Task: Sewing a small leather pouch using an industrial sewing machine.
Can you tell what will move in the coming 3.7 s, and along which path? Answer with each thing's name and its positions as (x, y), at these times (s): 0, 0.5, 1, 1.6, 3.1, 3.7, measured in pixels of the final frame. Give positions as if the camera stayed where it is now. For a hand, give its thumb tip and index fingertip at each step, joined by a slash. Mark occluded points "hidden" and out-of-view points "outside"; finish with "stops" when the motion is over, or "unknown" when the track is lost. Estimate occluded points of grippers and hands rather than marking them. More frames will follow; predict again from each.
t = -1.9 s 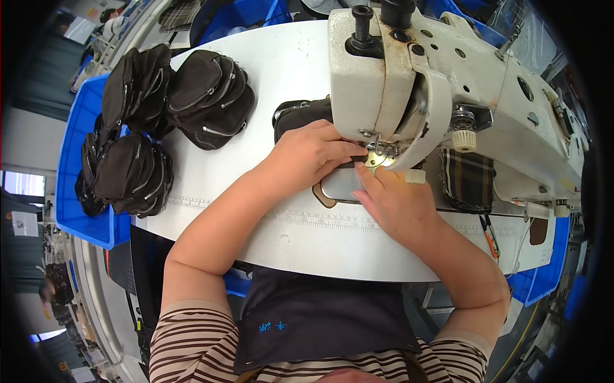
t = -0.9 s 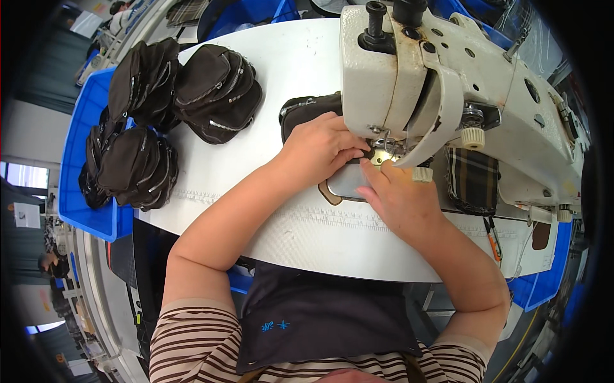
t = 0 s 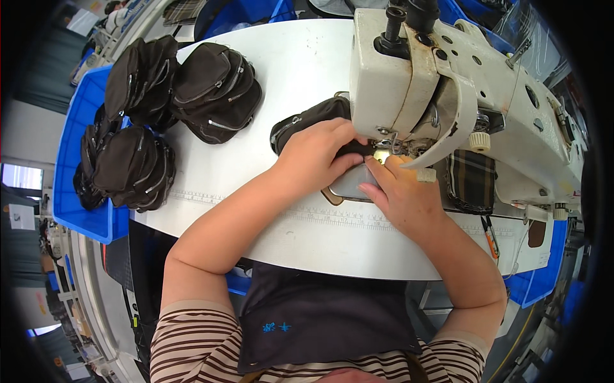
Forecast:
left hand: (356, 155)/(358, 145) (344, 159)/(345, 153) (346, 158)/(347, 152) (347, 160)/(349, 155) (349, 165)/(366, 157) (349, 167)/(365, 157)
right hand: (365, 191)/(373, 161) (367, 189)/(370, 162) (365, 187)/(367, 164) (362, 191)/(360, 167) (375, 189)/(367, 165) (376, 189)/(371, 171)

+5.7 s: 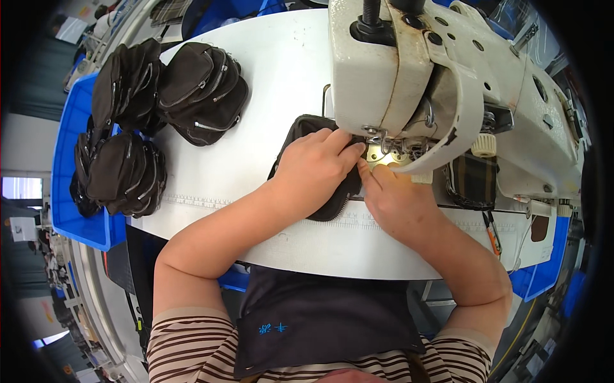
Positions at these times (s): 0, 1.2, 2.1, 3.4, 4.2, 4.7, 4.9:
dark brown zippered pouch: (318, 167) (319, 163) (310, 153) (323, 161) stops
left hand: (345, 164)/(356, 147) (337, 177)/(355, 153) (342, 176)/(357, 149) (349, 183)/(355, 157) (349, 203)/(360, 147) (344, 182)/(356, 163) (338, 185)/(353, 169)
right hand: (377, 188)/(365, 163) (381, 186)/(367, 166) (378, 189)/(362, 166) (377, 193)/(368, 179) (384, 194)/(365, 181) (376, 203)/(359, 186) (372, 204)/(357, 186)

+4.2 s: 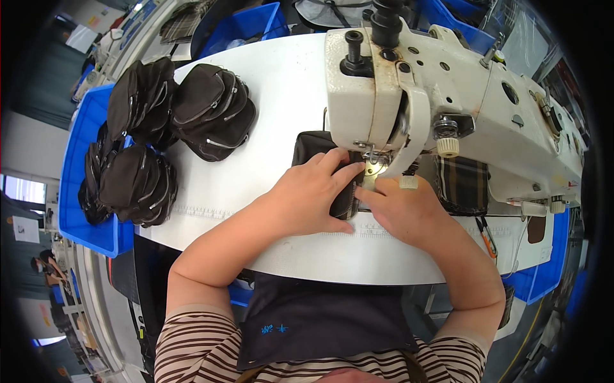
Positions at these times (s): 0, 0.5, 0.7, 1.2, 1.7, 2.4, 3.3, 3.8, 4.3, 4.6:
dark brown zippered pouch: (326, 175) (326, 174) (326, 172) (327, 173) (326, 165) (328, 151) (324, 151) (325, 151) (325, 144) (325, 143)
left hand: (349, 214)/(357, 162) (343, 194)/(354, 176) (338, 197)/(352, 182) (337, 200)/(357, 183) (341, 192)/(353, 173) (344, 180)/(353, 156) (347, 187)/(353, 179) (347, 195)/(356, 186) (348, 186)/(355, 175) (343, 188)/(354, 176)
right hand: (380, 204)/(362, 193) (373, 214)/(357, 198) (370, 215)/(355, 198) (375, 214)/(361, 198) (382, 206)/(361, 194) (379, 195)/(360, 181) (371, 210)/(361, 194) (373, 213)/(363, 197) (380, 200)/(361, 184) (380, 201)/(360, 182)

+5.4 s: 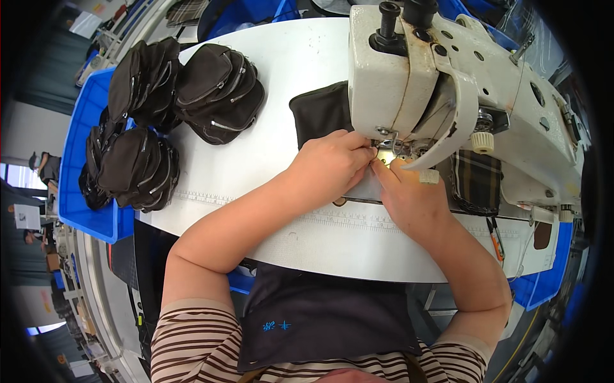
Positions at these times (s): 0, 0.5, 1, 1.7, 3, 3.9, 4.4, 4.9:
left hand: (362, 166)/(370, 155) (331, 166)/(341, 140) (336, 179)/(347, 152) (350, 180)/(367, 169) (354, 169)/(365, 160) (359, 166)/(373, 157) (359, 168)/(365, 161) (351, 172)/(367, 159)
right hand: (391, 183)/(377, 154) (389, 187)/(371, 167) (388, 183)/(373, 167) (384, 187)/(365, 173) (381, 197)/(368, 171) (382, 186)/(371, 171) stops

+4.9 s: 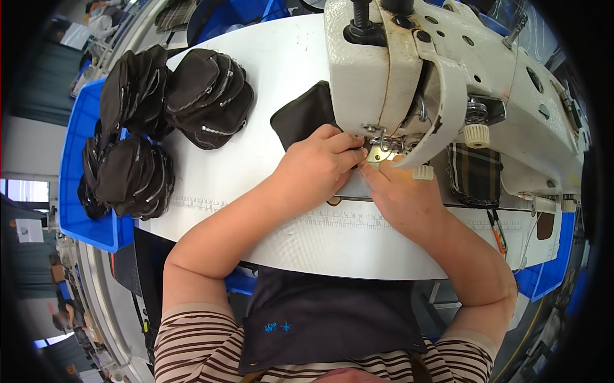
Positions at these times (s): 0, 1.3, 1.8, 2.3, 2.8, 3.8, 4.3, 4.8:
dark brown zippered pouch: (316, 124) (316, 132) (315, 134) (320, 149) (315, 144) (318, 147) (319, 149) (318, 137)
left hand: (345, 170)/(361, 156) (351, 177)/(364, 157) (354, 169)/(353, 156) (351, 183)/(328, 175) (340, 181)/(351, 168) (350, 183)/(356, 176) (356, 195)/(356, 186) (357, 175)/(363, 160)
right hand: (381, 184)/(368, 164) (385, 191)/(371, 175) (385, 180)/(372, 162) (380, 189)/(361, 169) (375, 199)/(359, 178) (379, 205)/(367, 186) (383, 209)/(368, 187) (387, 193)/(365, 175)

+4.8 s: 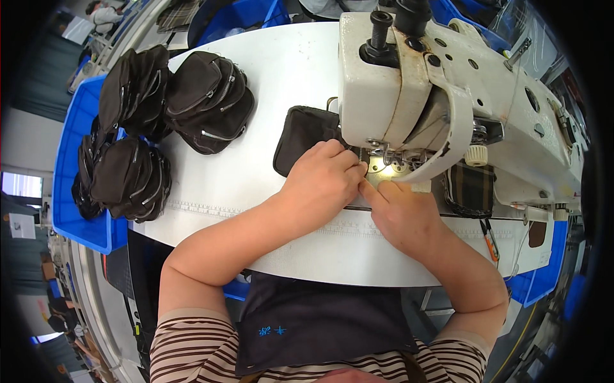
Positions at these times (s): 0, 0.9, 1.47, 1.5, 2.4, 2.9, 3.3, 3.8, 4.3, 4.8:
left hand: (354, 185)/(360, 170) (353, 189)/(359, 174) (342, 180)/(355, 161) (341, 179)/(353, 160) (348, 177)/(355, 168) (347, 180)/(356, 172) (348, 188)/(357, 177) (354, 178)/(359, 166) (350, 181)/(357, 170) (351, 179)/(357, 164)
right hand: (382, 203)/(362, 184) (381, 206)/(366, 181) (384, 189)/(368, 170) (383, 188)/(368, 169) (375, 202)/(362, 179) (373, 205)/(362, 182) (377, 206)/(364, 185) (380, 195)/(366, 169) (377, 195)/(365, 173) (379, 190)/(368, 169)

